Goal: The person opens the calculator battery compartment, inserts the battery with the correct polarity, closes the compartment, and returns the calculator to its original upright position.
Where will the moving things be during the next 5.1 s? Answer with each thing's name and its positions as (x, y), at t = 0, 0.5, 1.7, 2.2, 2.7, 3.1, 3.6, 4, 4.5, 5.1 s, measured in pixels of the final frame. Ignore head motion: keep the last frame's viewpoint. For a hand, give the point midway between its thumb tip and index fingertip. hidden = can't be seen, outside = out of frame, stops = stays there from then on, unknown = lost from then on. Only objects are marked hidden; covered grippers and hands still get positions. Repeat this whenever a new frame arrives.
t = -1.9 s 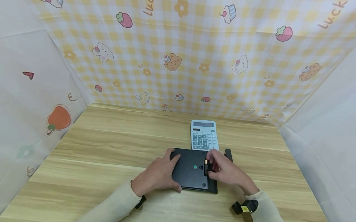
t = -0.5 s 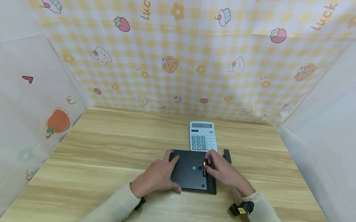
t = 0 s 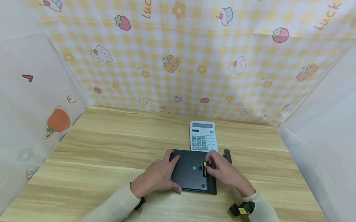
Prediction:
right hand: (204, 165) (204, 166) (204, 167) (204, 167) (219, 160) (226, 157) (225, 158) (225, 159) (225, 160) (221, 161)

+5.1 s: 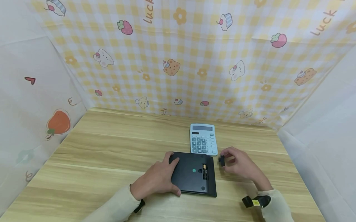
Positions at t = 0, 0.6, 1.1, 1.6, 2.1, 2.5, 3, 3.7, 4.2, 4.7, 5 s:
small black battery cover: (222, 161) (217, 164) (213, 167) (212, 170) (211, 171) (210, 171) (209, 172) (207, 172) stops
right hand: (221, 163) (215, 166) (212, 169) (210, 171) (208, 172) (207, 174) (206, 174) (204, 175) stops

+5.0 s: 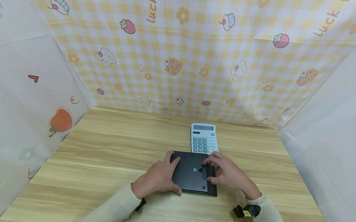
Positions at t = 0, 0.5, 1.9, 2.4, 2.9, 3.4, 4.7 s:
right hand: (203, 173) (205, 175) (206, 174) (209, 170) (211, 168) (211, 167) (212, 161)

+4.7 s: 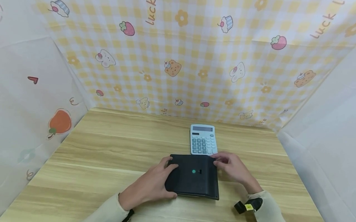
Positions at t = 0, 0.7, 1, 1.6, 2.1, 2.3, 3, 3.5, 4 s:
black desktop calculator: (192, 176) (190, 167) (188, 160) (184, 148) (179, 142) (177, 140) (172, 137) (169, 138) hidden
left hand: (176, 181) (172, 177) (169, 171) (163, 158) (155, 146) (154, 143) (154, 146) (153, 152) unknown
right hand: (211, 161) (211, 153) (210, 147) (209, 136) (204, 127) (200, 123) (190, 119) (185, 120) unknown

